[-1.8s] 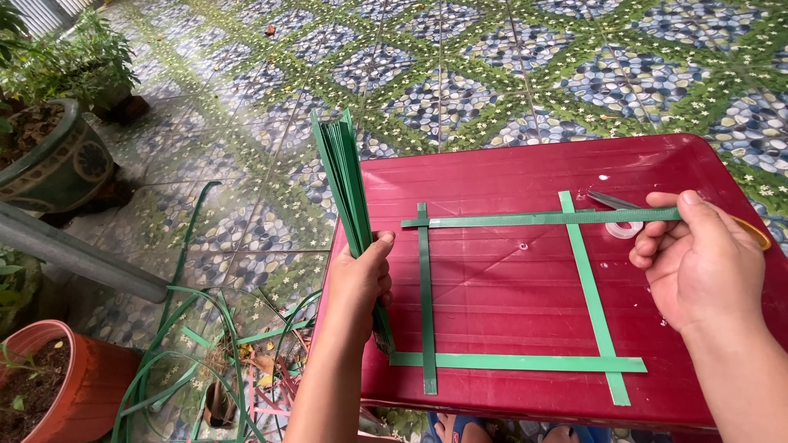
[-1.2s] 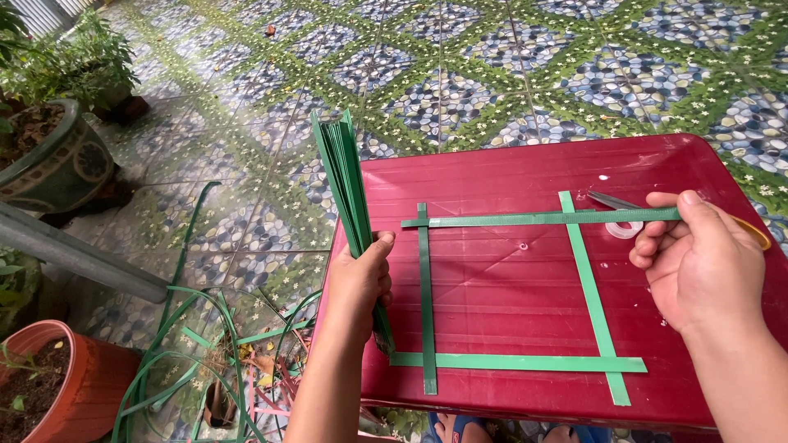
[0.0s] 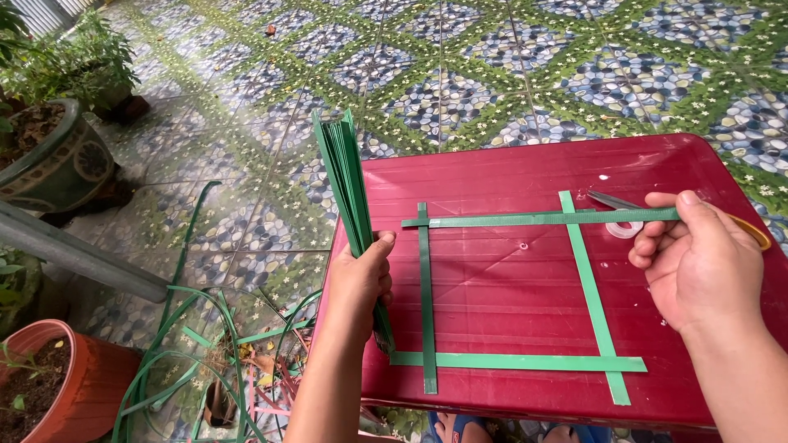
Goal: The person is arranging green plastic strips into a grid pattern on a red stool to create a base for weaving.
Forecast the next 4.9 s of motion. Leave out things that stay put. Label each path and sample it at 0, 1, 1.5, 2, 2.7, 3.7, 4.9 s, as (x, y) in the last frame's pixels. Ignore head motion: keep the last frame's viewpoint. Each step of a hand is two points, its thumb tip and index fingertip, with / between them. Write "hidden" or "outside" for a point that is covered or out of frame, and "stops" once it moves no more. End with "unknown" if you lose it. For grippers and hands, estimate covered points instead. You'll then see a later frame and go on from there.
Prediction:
bundle of green plastic strips: (357, 231) (366, 223) (382, 214) (347, 221) (342, 235) (344, 230) (348, 229)
green plastic strip: (566, 218) (560, 222) (548, 232) (552, 231) stops
left hand: (390, 237)/(384, 245) (395, 237)/(392, 245) (405, 233)/(406, 238) (385, 233)/(377, 241) (377, 236)/(366, 227) (377, 229)/(377, 233) (381, 226)/(380, 259)
right hand: (678, 194)/(650, 198) (670, 197)/(640, 201) (653, 200)/(622, 207) (656, 201)/(626, 205) stops

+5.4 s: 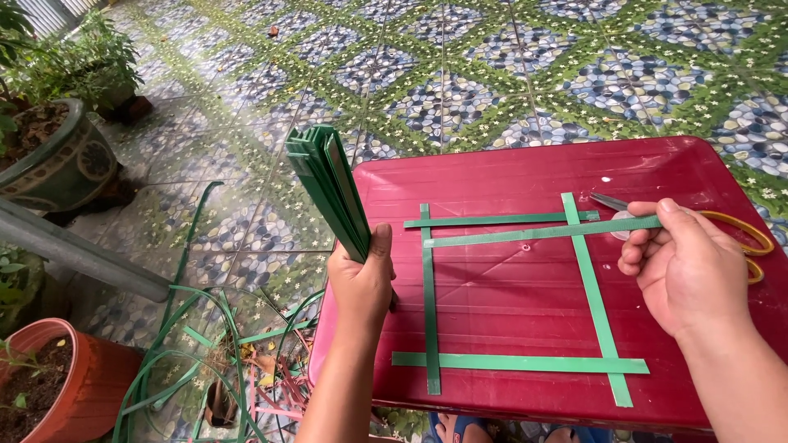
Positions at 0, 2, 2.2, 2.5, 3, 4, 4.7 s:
bundle of green plastic strips: (351, 229) (256, 258) (259, 249) (368, 243) (433, 257) (433, 264) (422, 256)
left hand: (384, 225)/(384, 261) (263, 276)/(255, 251) (267, 270)/(256, 243) (358, 270)/(365, 242) (420, 277)/(423, 252) (421, 281)/(424, 262) (424, 269)/(419, 258)

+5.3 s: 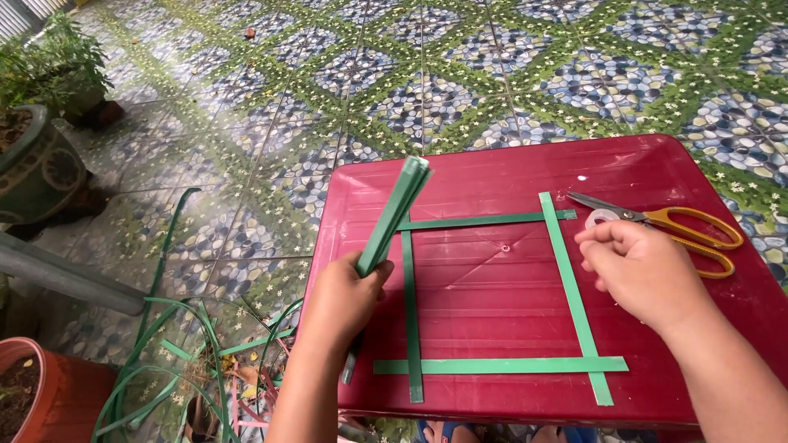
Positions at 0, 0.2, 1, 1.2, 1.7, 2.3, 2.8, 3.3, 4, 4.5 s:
bundle of green plastic strips: (374, 253) (369, 262) (376, 267) (378, 271) (383, 272) (369, 268) (358, 269) (358, 269) (446, 294) (395, 279)
green plastic strip: hidden hidden hidden hidden hidden hidden (369, 290) (385, 289) (475, 306) (488, 307)
left hand: (385, 269)/(381, 283) (382, 273)/(376, 288) (392, 278)/(383, 292) (395, 279)/(385, 295) (401, 280)/(397, 295) (387, 254)/(403, 259) (374, 254)/(393, 250) (386, 254)/(389, 256) (482, 285)/(474, 295) (414, 256)/(419, 257)
right hand: (591, 247)/(574, 250) (584, 257)/(574, 265) (579, 262)/(572, 274) (577, 265)/(570, 276) (575, 265)/(569, 277) (574, 264)/(568, 275) (575, 264)/(566, 274) (565, 267)/(556, 269) (470, 316)/(484, 337) (485, 309)/(488, 315)

